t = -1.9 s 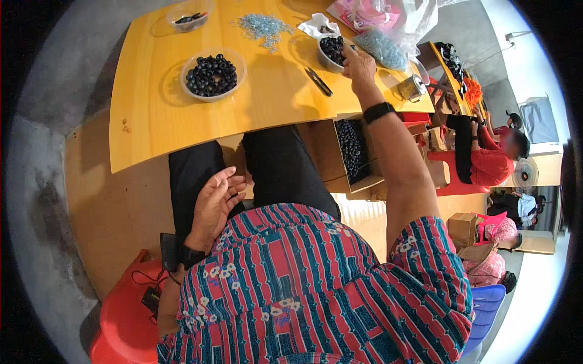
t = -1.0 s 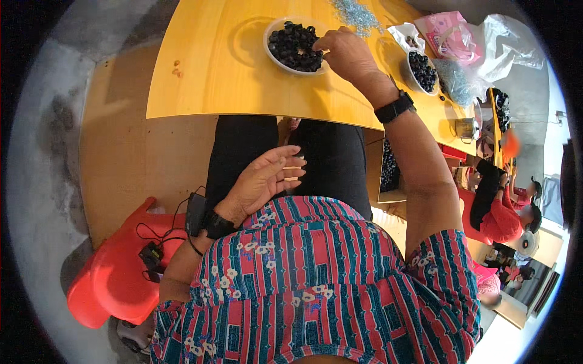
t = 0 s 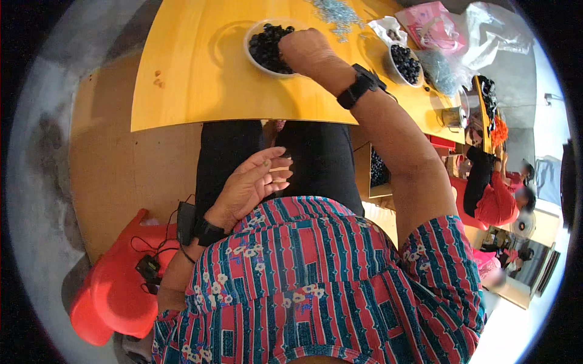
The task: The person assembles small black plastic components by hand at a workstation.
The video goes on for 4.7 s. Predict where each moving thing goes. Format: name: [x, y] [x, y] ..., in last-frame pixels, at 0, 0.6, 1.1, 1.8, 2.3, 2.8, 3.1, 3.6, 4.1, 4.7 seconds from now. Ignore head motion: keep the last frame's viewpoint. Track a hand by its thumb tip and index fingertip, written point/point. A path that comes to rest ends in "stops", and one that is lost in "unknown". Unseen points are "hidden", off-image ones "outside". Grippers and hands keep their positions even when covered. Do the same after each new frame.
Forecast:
black round plastic housing: hidden hidden hidden [292, 91] [290, 110] [278, 125] [265, 141] [269, 152] [269, 149] [268, 146]
left hand: [267, 160]/[281, 151] [267, 158]/[281, 150] [266, 157]/[280, 149] [254, 124]/[266, 113] [275, 114]/[289, 112] [268, 121]/[278, 124] [258, 137]/[266, 142] [264, 149]/[270, 153] [264, 146]/[270, 150] [261, 143]/[268, 147]
right hand: [289, 54]/[291, 52] [291, 52]/[290, 50] [293, 56]/[290, 51] [292, 103]/[292, 85] [293, 119]/[290, 101] [286, 131]/[285, 119] [332, 67]/[329, 61] [346, 46]/[348, 36] [342, 65]/[346, 58] [366, 72]/[363, 60]

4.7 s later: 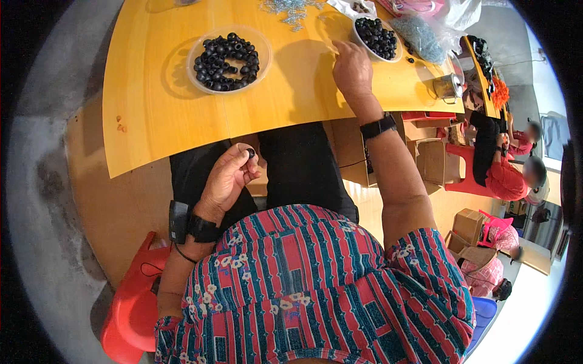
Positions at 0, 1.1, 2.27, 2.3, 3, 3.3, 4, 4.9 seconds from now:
black round plastic housing: [251, 153] [253, 148] [261, 139] [260, 139] [257, 143] [255, 144] [263, 150] [268, 150]
tiny bluish metal spring: hidden [300, 64] [263, 135] [262, 135] hidden hidden hidden hidden
left hand: [243, 151]/[251, 153] [245, 148]/[251, 149] [256, 143]/[262, 138] [256, 143]/[262, 138] [250, 146]/[262, 140] [248, 148]/[257, 142] [256, 153]/[261, 149] [260, 153]/[265, 147]
right hand: [340, 55]/[336, 43] [303, 67]/[303, 61] [267, 132]/[263, 125] [266, 132]/[263, 126] [259, 149]/[254, 139] [257, 145]/[252, 136] [274, 48]/[267, 51] [263, 54]/[267, 49]

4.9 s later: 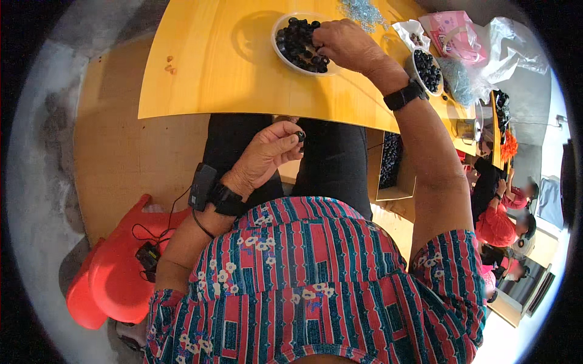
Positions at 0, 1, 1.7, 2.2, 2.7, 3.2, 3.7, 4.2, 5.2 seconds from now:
black round plastic housing: [301, 136] [285, 120] [290, 118] [293, 119] stops
small black plastic insert: hidden [296, 119] [314, 111] [308, 115] [307, 118] stops
left hand: [293, 137]/[299, 133] [272, 122]/[286, 119] [280, 119]/[291, 117] [282, 121]/[295, 116] [285, 123]/[294, 117] stops
right hand: [317, 46]/[322, 43] [298, 122]/[301, 117] [311, 116]/[308, 106] [315, 117]/[305, 106] [314, 121]/[306, 111] [312, 121]/[306, 113] [310, 123]/[304, 113] stops

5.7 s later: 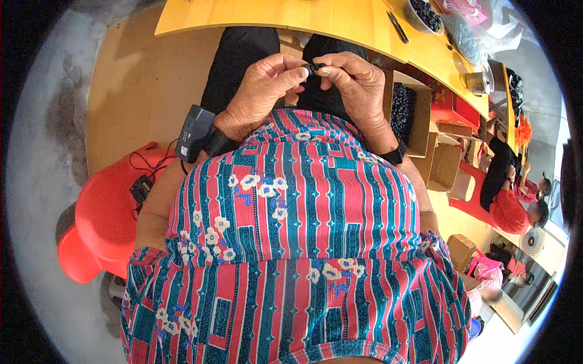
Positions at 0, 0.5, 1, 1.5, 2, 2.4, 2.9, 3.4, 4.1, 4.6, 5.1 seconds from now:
right hand: [322, 71]/[319, 64] [321, 70]/[318, 63] [319, 74]/[319, 66] [319, 74]/[319, 69] [317, 75]/[313, 72] [322, 73]/[315, 68] [321, 72]/[314, 68] [321, 69]/[311, 66] [327, 66]/[310, 52] [324, 68]/[310, 55] [318, 66]/[303, 62]

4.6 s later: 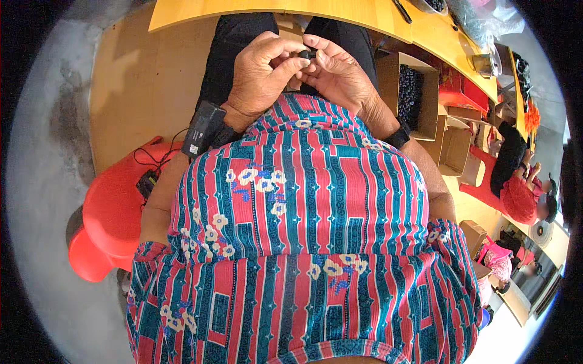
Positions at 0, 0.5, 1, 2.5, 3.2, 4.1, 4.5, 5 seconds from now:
left hand: [302, 61]/[303, 51] [303, 63]/[303, 55] [302, 65]/[300, 54] [302, 60]/[310, 54] [303, 57]/[310, 47] [299, 61]/[298, 51] [302, 63]/[302, 59] [304, 66]/[304, 64]
right hand: [322, 52]/[307, 40] [316, 51]/[300, 48] [316, 48]/[308, 73] [306, 61]/[295, 60] [312, 56]/[303, 62] [315, 47]/[314, 69] [309, 55]/[306, 55] [310, 58]/[307, 58]

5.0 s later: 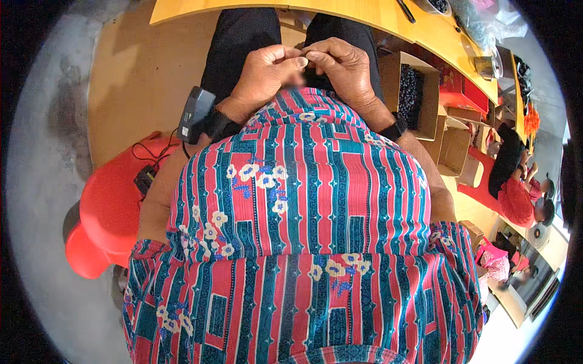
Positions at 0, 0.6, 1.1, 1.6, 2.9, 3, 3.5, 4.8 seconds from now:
left hand: [306, 61]/[306, 59] [303, 60]/[304, 51] [313, 60]/[313, 41] [309, 60]/[314, 50] [282, 79]/[294, 73] [282, 83]/[294, 76] [295, 91]/[309, 80] unknown
right hand: [312, 54]/[309, 53] [316, 46]/[305, 65] [309, 57]/[298, 56] [307, 61]/[295, 55] [446, 17]/[440, 17] [431, 14]/[430, 12] outside outside

